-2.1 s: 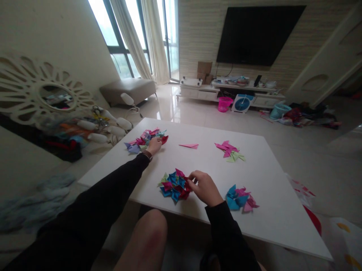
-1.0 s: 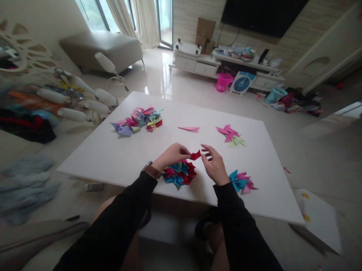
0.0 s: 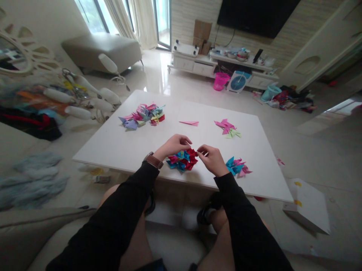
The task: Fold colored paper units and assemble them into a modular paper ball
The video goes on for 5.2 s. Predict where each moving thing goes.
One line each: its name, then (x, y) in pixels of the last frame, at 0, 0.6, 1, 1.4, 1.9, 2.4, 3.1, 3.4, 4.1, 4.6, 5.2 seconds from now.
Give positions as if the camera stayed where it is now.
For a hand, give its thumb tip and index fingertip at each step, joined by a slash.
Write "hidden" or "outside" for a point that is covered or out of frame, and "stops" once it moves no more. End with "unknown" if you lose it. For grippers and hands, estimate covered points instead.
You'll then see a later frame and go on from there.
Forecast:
lavender folded paper plane: (131, 125) (131, 125) (131, 125) (131, 125) (131, 125) (131, 125) (131, 125) (131, 125) (131, 125) (132, 125) (130, 115)
left hand: (191, 149)/(192, 146) (188, 143)/(188, 143) (184, 151)/(187, 148) (184, 156)/(188, 154) (183, 155)/(187, 154) (184, 159)/(187, 156) (183, 150)/(186, 151) (187, 146)/(187, 148) unknown
right hand: (199, 153)/(197, 155) (194, 152)/(192, 153) (191, 156)/(191, 158) (192, 158)/(192, 161) (192, 158)/(192, 162) (192, 160)/(192, 163) (193, 161)/(192, 164) (191, 158)/(193, 164) (198, 157)/(194, 155) (197, 158)/(193, 157) (197, 158)/(193, 158)

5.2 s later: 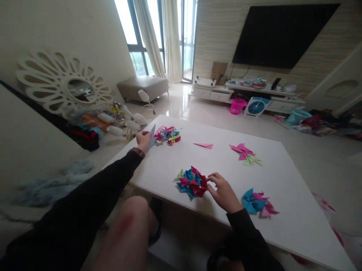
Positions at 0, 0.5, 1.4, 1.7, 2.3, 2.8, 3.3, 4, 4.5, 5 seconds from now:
lavender folded paper plane: (152, 136) (209, 171) (217, 156) (218, 155) (216, 153) (214, 152) (214, 153) (212, 152) (210, 151) (209, 152)
left hand: (153, 134)/(152, 134) (205, 165)/(203, 160) (210, 168)/(210, 163) (210, 167)/(211, 163) (213, 161)/(213, 159) (215, 163)/(215, 160) (215, 164)/(215, 160) (213, 161)/(211, 161) stops
right hand: (209, 184)/(205, 183) (212, 177)/(212, 169) (217, 161)/(219, 165) (214, 164)/(218, 165) (217, 162)/(222, 162) (215, 161)/(221, 162) (212, 163)/(219, 162) (213, 163)/(218, 162) (215, 163)/(217, 162) (214, 163)/(213, 164)

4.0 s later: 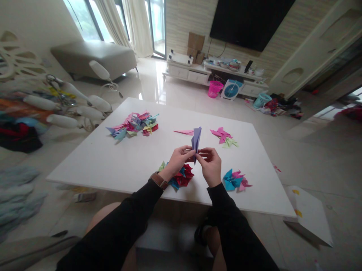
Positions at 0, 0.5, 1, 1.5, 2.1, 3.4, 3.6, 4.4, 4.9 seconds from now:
lavender folded paper plane: (196, 142) (193, 141) (193, 142) (204, 152) (197, 145) (175, 131) (185, 132) stops
light blue folded paper plane: hidden hidden hidden hidden hidden hidden hidden (128, 130) (180, 144)
left hand: (197, 151)/(195, 150) (197, 152)/(194, 149) (197, 154)/(194, 151) (190, 159)/(188, 151) (168, 144)/(167, 140) (168, 145)/(173, 144) (160, 137)/(163, 130) (139, 131)/(134, 123) (179, 152)/(179, 149)
right hand: (197, 153)/(202, 151) (199, 152)/(201, 151) (198, 153)/(197, 153) (201, 150)/(203, 147) (203, 144)/(206, 146) (175, 130)/(173, 130) (154, 130)/(152, 129) (140, 140)/(140, 139) (184, 155)/(190, 151)

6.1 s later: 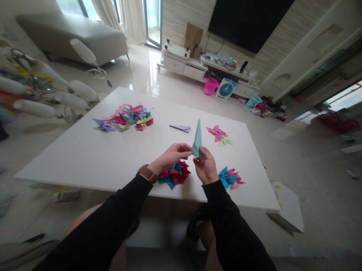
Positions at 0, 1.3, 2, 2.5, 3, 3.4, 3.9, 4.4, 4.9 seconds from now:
light blue folded paper plane: (197, 141) (187, 147) (188, 148) (188, 149) (188, 149) (188, 150) (188, 149) (188, 153) (187, 155)
left hand: (194, 154)/(192, 153) (191, 144)/(188, 141) (192, 146)/(187, 144) (192, 147)/(187, 145) (192, 146)/(187, 145) (192, 145)/(187, 145) (191, 145)/(187, 146) (193, 151)/(189, 148) (191, 149)/(187, 146)
right hand: (200, 147)/(200, 149) (190, 150)/(189, 153) (190, 150)/(193, 152) (190, 151)/(192, 153) (190, 151)/(192, 152) (189, 151)/(192, 152) (190, 151)/(193, 153) (192, 148)/(194, 153) (194, 149)/(195, 151)

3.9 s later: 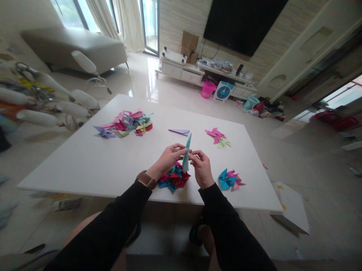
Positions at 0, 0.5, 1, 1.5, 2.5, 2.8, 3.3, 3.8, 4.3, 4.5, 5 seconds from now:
light blue folded paper plane: (187, 153) (187, 157) (186, 158) (185, 160) (187, 154) (185, 153) (181, 155) (181, 133) (179, 130) (177, 132) (181, 131)
left hand: (189, 149)/(186, 150) (192, 155)/(188, 152) (190, 153)/(186, 150) (191, 154)/(186, 152) (187, 149)/(184, 143) (183, 146)/(183, 145) (177, 148)/(177, 149) (163, 146)/(166, 141) (166, 144)/(169, 142) (167, 145)/(170, 142) (162, 138)/(165, 136)
right hand: (189, 155)/(192, 156) (191, 152)/(192, 156) (193, 152)/(194, 154) (193, 154)/(196, 152) (191, 154)/(194, 153) (188, 157)/(189, 156) (183, 157)/(185, 151) (184, 138)/(184, 139) (181, 129)/(181, 131) (181, 134)/(179, 136) unknown

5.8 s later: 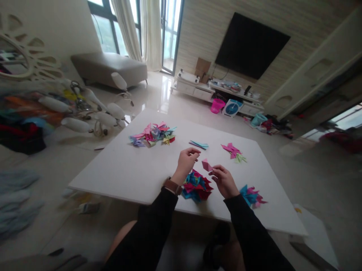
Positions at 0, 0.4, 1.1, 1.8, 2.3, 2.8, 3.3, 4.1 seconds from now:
small pink origami piece: (207, 166) (221, 166) (220, 167) (218, 165) (218, 168) (217, 167) (216, 167) (201, 175)
left hand: (199, 154)/(201, 153) (223, 170)/(221, 161) (220, 169)/(219, 167) (217, 167)/(221, 161) (217, 169)/(218, 167) (217, 169)/(217, 168) (215, 169)/(216, 168) (197, 159)/(199, 155)
right hand: (212, 169)/(214, 169) (227, 169)/(227, 169) (225, 169)/(225, 164) (221, 166)/(221, 162) (222, 168)/(222, 163) (221, 168)/(221, 162) (221, 167)/(220, 166) (206, 180)/(204, 182)

